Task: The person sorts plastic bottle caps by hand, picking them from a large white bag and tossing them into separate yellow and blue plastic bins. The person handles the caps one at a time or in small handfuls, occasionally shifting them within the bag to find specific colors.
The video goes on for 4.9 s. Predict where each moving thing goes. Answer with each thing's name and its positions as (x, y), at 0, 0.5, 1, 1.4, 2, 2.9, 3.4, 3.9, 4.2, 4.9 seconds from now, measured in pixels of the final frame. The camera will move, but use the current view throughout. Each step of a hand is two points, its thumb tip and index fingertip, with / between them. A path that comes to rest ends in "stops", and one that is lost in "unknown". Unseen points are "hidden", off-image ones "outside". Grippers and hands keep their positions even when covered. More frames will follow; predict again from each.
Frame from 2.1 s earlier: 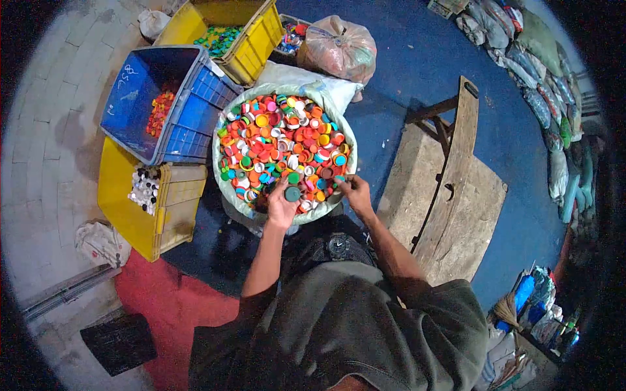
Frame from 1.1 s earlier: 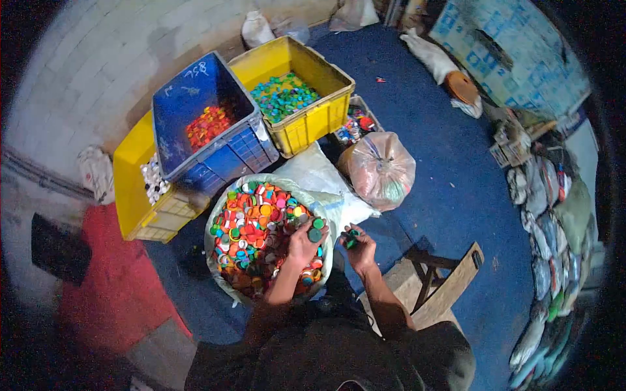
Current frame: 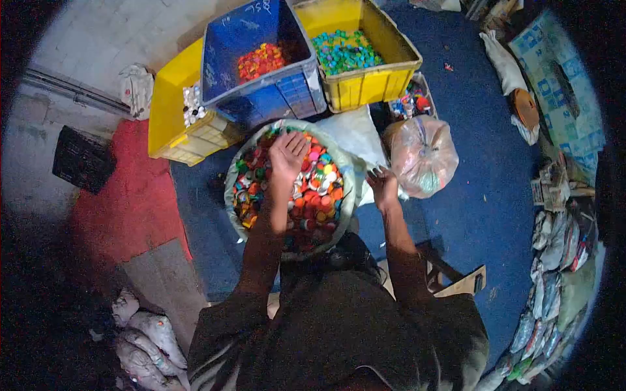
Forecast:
red and orange bottle caps: hidden hidden hidden hidden (289, 222) (291, 229) (289, 229) (286, 229) (279, 231) (283, 234)
red and orange bottle caps: hidden hidden hidden hidden hidden (317, 259) (312, 270) (315, 260) (317, 254) (321, 239)
left hand: (284, 133)/(296, 131) (266, 220)/(265, 213) (273, 231)/(272, 222) (295, 217)/(293, 203) (289, 221)/(290, 214) (299, 235)/(298, 221) (303, 239)/(305, 228) (285, 226)/(292, 224) (281, 225)/(286, 224) (288, 229)/(291, 227)
right hand: (378, 174)/(376, 165) (323, 244)/(334, 241) (311, 236)/(322, 233) (311, 259)/(321, 255) (311, 256)/(324, 255) (320, 262)/(327, 256) (321, 269)/(318, 269) (310, 241)/(326, 239) (309, 234)/(325, 233) (313, 235)/(326, 234)

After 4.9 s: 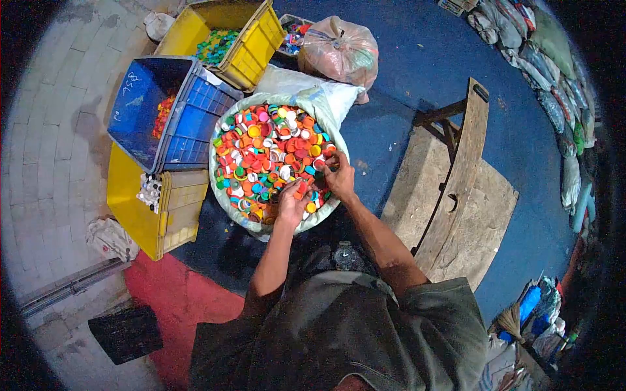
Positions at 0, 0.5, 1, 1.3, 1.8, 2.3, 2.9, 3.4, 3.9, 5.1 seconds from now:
red and orange bottle caps: (300, 191) (305, 182) (285, 180) (268, 189) (224, 199) hidden hidden hidden hidden hidden
red and orange bottle caps: (332, 161) (339, 158) (317, 164) (290, 172) (245, 192) hidden hidden hidden hidden hidden
left hand: (299, 182)/(300, 179) (302, 174)/(305, 171) (277, 175)/(283, 171) (259, 183)/(267, 178) (212, 195)/(221, 189) (132, 181)/(150, 165) (237, 197)/(224, 183) (237, 188)/(227, 174) (266, 215)/(261, 195) (315, 174)/(312, 158)
right hand: (322, 165)/(331, 154) (340, 156)/(334, 152) (323, 161)/(315, 157) (295, 168)/(288, 163) (246, 189)/(245, 189) (206, 135)/(201, 137) (317, 220)/(321, 205) (301, 213)/(304, 201) (273, 213)/(271, 206) (337, 211)/(343, 205)

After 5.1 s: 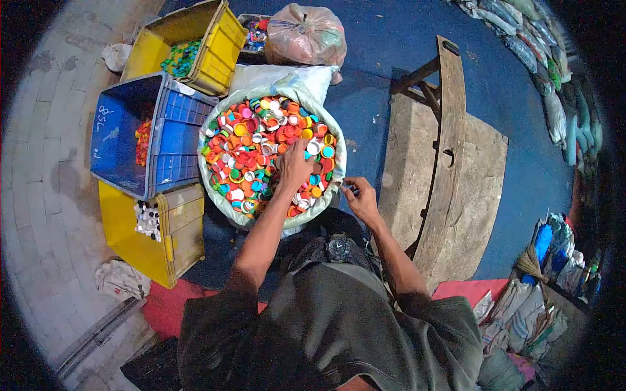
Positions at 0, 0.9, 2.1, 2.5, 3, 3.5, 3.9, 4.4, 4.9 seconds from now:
white bottle caps: hidden (303, 145) (266, 192) (269, 194) (267, 206) (265, 208) (246, 220) (157, 253) hidden
white bottle caps: hidden hidden (313, 172) (307, 187) (301, 205) (308, 198) (285, 196) (164, 241) hidden
left hand: (313, 157)/(306, 142) (313, 147)/(299, 137) (258, 179)/(265, 178) (259, 184)/(269, 181) (257, 196)/(265, 193) (253, 202)/(263, 196) (232, 220)/(242, 209) (147, 261)/(153, 250) (174, 238)/(175, 233)
right hand: (344, 188)/(348, 181) (331, 190)/(333, 181) (309, 176)/(314, 162) (324, 199)/(322, 197) (304, 209)/(304, 200) (309, 197)/(311, 195) (293, 199)/(278, 188) (168, 239)/(163, 237) (194, 231)/(194, 222)

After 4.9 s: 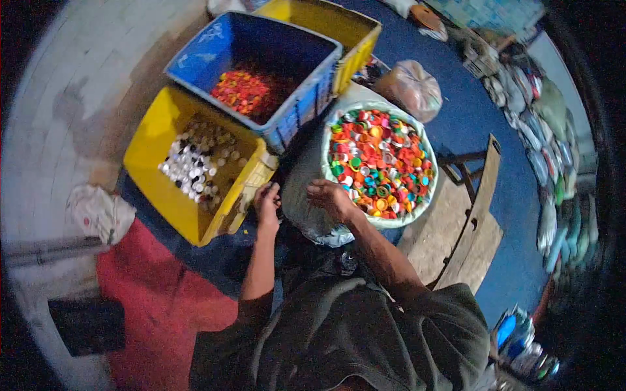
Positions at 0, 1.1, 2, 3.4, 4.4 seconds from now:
green bottle caps: hidden hidden (365, 182) (388, 175) (389, 181)
left hand: (276, 187)/(272, 183) (360, 167)/(360, 148) (368, 170)/(369, 169) (390, 178)/(385, 163) (391, 175)/(392, 169)
right hand: (318, 189)/(312, 182) (407, 215)/(406, 207) (403, 182)/(411, 165) (426, 185)/(429, 185) (419, 183)/(421, 179)

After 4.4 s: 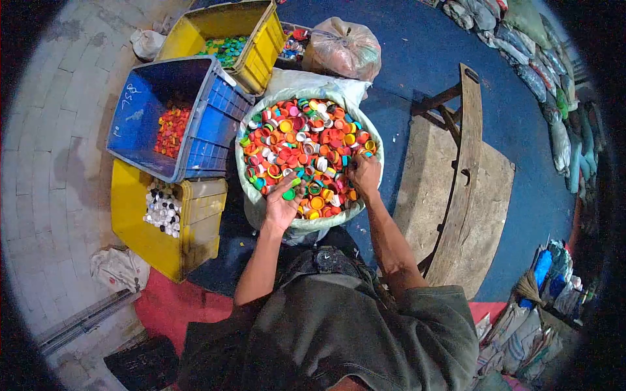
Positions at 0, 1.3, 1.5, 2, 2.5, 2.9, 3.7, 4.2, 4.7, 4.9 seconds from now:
green bottle caps: (291, 190) (232, 221) (235, 215) (221, 77) hidden hidden hidden hidden hidden hidden
green bottle caps: (367, 155) (278, 208) (272, 201) (249, 64) hidden hidden hidden hidden hidden hidden
white bottle caps: hidden hidden hidden hidden hidden hidden hidden (294, 176) (298, 199) (302, 191)
left hand: (288, 183)/(294, 173) (224, 219)/(230, 209) (228, 212)/(233, 204) (192, 81)/(214, 70) (230, 156)/(235, 153) (279, 203)/(266, 197) (292, 174)/(279, 166) (289, 176)/(285, 171) (295, 185)/(296, 186) (304, 183)/(301, 184)
right hand: (354, 166)/(355, 160) (286, 198)/(274, 198) (282, 196)/(272, 195) (269, 63)/(262, 67) (331, 126)/(322, 123) (355, 186)/(355, 181) (366, 197)/(366, 191) (331, 174)/(331, 154) (324, 173)/(326, 149) (325, 171)/(329, 147)

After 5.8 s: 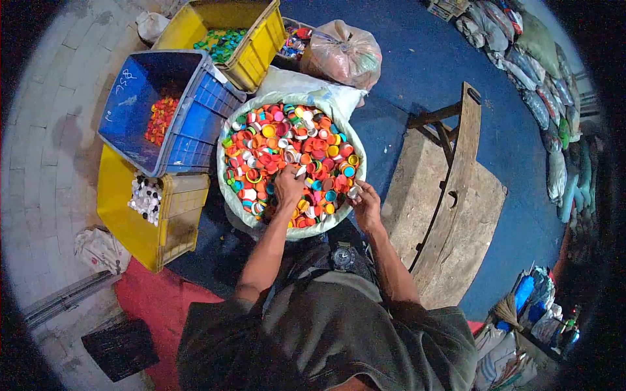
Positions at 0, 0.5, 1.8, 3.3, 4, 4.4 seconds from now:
white bottle caps: (300, 171) (281, 172) (221, 237) hidden hidden hidden
white and blue bottle caps: (354, 194) (340, 168) (257, 199) hidden hidden hidden
left hand: (303, 175)/(294, 175) (284, 174)/(276, 174) (209, 240)/(216, 228) (252, 218)/(241, 210) (260, 194)/(256, 178) (247, 195)/(241, 187)
right hand: (360, 191)/(356, 182) (333, 155)/(333, 153) (255, 190)/(246, 190) (321, 225)/(318, 216) (318, 220)/(314, 212) (297, 209)/(299, 199)

